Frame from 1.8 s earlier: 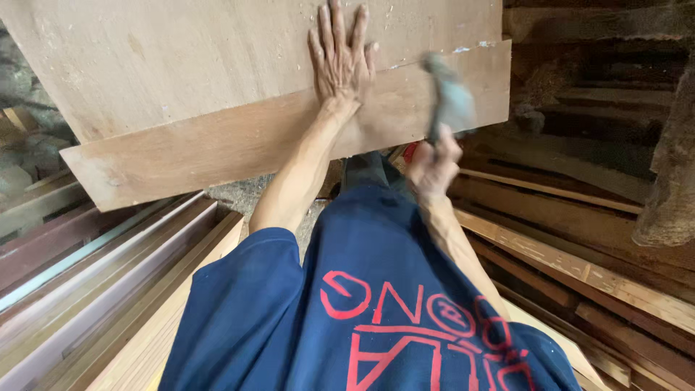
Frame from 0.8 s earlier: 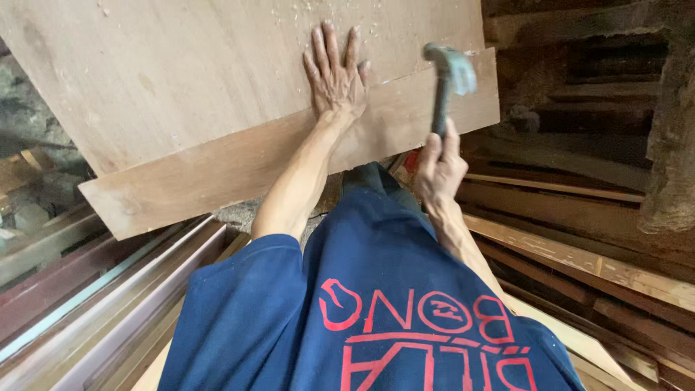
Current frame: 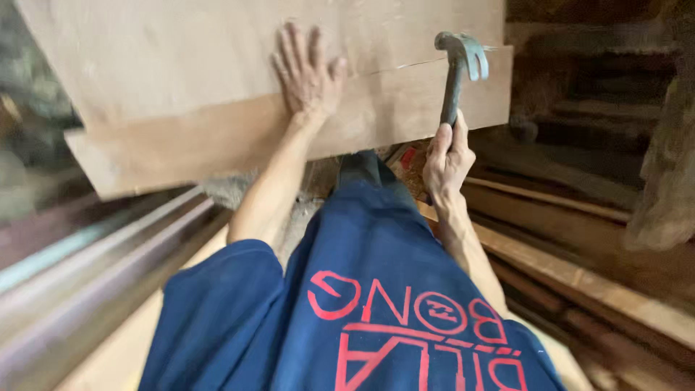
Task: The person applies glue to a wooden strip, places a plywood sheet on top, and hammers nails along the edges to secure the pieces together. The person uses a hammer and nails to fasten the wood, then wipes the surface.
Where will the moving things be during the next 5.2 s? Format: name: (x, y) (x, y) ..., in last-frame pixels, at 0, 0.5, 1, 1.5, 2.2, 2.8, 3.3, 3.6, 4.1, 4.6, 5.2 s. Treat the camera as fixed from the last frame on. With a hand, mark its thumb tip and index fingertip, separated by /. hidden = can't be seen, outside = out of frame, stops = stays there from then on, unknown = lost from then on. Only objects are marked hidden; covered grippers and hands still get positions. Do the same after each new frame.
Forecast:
claw hammer: (453, 89) (418, 99) (410, 96) (381, 107) (390, 71) (404, 34) (433, 10) (460, 1) (446, 52) (447, 110) (343, 151)
left hand: (340, 59)/(312, 23) (330, 60)/(303, 29) (324, 60)/(297, 30) (330, 63)/(302, 31) (347, 85)/(306, 39) (339, 85)/(294, 45) (340, 83)/(294, 41) (383, 62)/(353, 6) (391, 87)/(356, 11) (398, 104)/(373, 45) (296, 154)/(258, 118)
right hand: (444, 125)/(455, 105) (416, 129)/(424, 114) (398, 119)/(406, 100) (382, 131)/(388, 115) (392, 98)/(397, 78) (408, 56)/(415, 37) (433, 40)/(438, 19) (438, 44)/(447, 18) (439, 78)/(449, 56) (431, 142)/(435, 129) (338, 171)/(344, 163)

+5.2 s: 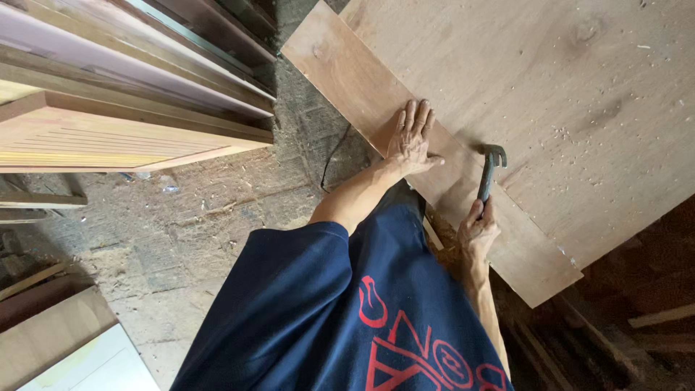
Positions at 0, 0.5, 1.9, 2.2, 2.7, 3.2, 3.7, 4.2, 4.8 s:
claw hammer: (486, 182) (488, 160) (402, 66) (396, 50) outside outside outside stops
left hand: (442, 158)/(431, 105) (442, 161)/(448, 115) outside outside outside outside outside outside outside
right hand: (481, 200)/(483, 194) (475, 178)/(475, 172) (399, 82)/(410, 67) (400, 62)/(408, 50) outside outside outside outside outside

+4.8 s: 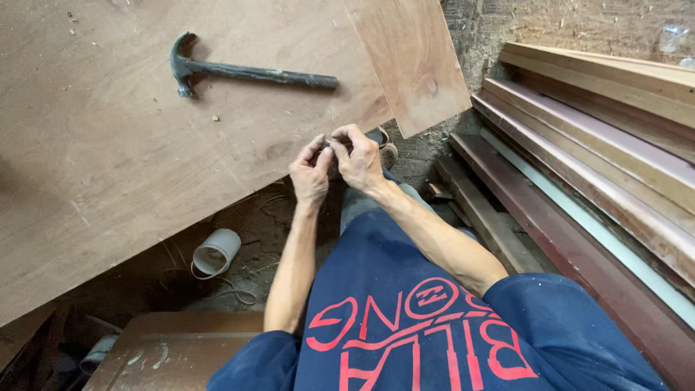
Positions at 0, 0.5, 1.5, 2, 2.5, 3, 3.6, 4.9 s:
claw hammer: (244, 73) (244, 73) (439, 129) (434, 120) (444, 102) (444, 89) (441, 82) (446, 111)
small metal nail: (328, 142) (320, 163) (375, 106) (406, 74) (415, 67) (411, 65) hidden hidden
left hand: (324, 147)/(320, 137) (320, 163)/(317, 158) (382, 102)/(377, 94) (406, 69)/(399, 61) (413, 67)/(408, 59) (405, 67)/(403, 46) (398, 60)/(403, 38) (414, 68)/(402, 38)
right hand: (333, 141)/(336, 134) (331, 111)/(324, 90) (450, 155)/(457, 134) (451, 137)/(453, 119) (458, 123)/(458, 101) (460, 112)/(461, 91) (461, 110)/(468, 87) (456, 129)/(464, 109)

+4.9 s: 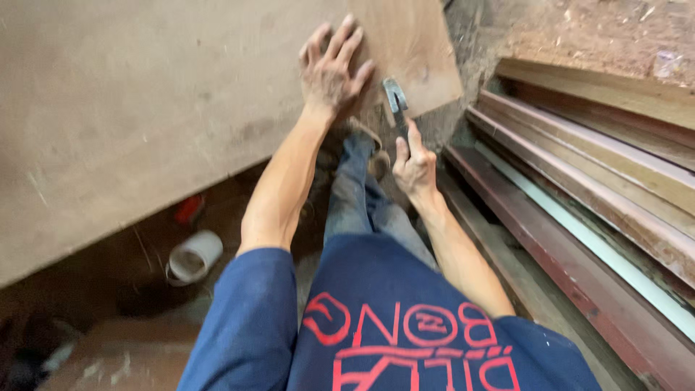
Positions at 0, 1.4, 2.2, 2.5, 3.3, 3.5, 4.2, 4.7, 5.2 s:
claw hammer: (401, 119) (420, 127) (215, 154) (140, 134) (128, 110) stops
red and white tin can of nails: hidden outside outside outside (30, 124) (76, 125) (93, 124) (64, 116) (64, 116)
left hand: (370, 69)/(356, 35) (360, 136)/(375, 112) (149, 159)/(132, 149) (98, 167)/(81, 156) (98, 158)/(83, 152) (103, 155)/(96, 159) (105, 151)/(102, 145) (108, 149)/(104, 147) (92, 147)/(94, 146)
right hand: (402, 139)/(413, 118) (420, 152)/(427, 134) (202, 185)/(197, 165) (125, 155)/(115, 140) outside (40, 157)/(37, 150) (51, 125)/(59, 118) (35, 122)/(44, 114) (8, 129)/(23, 127)

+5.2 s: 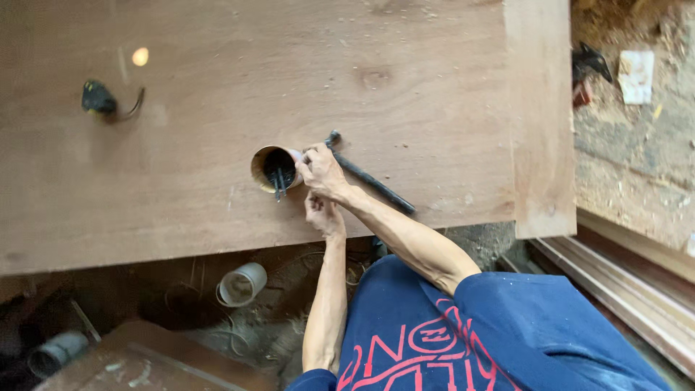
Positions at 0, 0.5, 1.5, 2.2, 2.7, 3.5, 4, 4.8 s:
claw hammer: (367, 178) (367, 178) (505, 211) (599, 241) (584, 209) (639, 226) (591, 204) (507, 208)
left hand: (326, 190)/(319, 187) (387, 195)/(387, 190) (500, 201)/(496, 197) (582, 184)/(587, 176) (582, 186)/(588, 173) (563, 162)/(568, 144) (559, 160)/(561, 142) (488, 214)/(480, 207)
right hand: (301, 164)/(306, 164) (390, 189)/(385, 193) (536, 239)/(533, 234) (612, 244)/(606, 240) (602, 215)/(601, 207) (631, 230)/(632, 222) (610, 218)/(616, 207) (511, 222)/(513, 209)

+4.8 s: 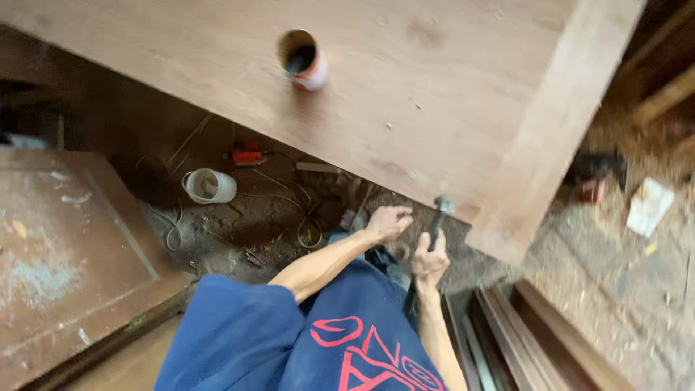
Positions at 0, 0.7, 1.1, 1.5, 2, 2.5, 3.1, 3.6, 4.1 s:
claw hammer: (437, 228) (230, 140) (200, 124) (207, 35) (286, 19) (328, 25) (307, 46) stops
red and white tin can of nails: (303, 60) (303, 60) (267, 20) outside outside stops
left hand: (415, 222)/(414, 215) (221, 105)/(224, 112) (193, 92)/(194, 104) outside/(207, 9) outside outside outside outside outside
right hand: (427, 234)/(438, 226) (315, 62)/(335, 64) (284, 32)/(288, 16) outside (276, 7)/(275, 17) (324, 7)/(331, 9) outside outside outside

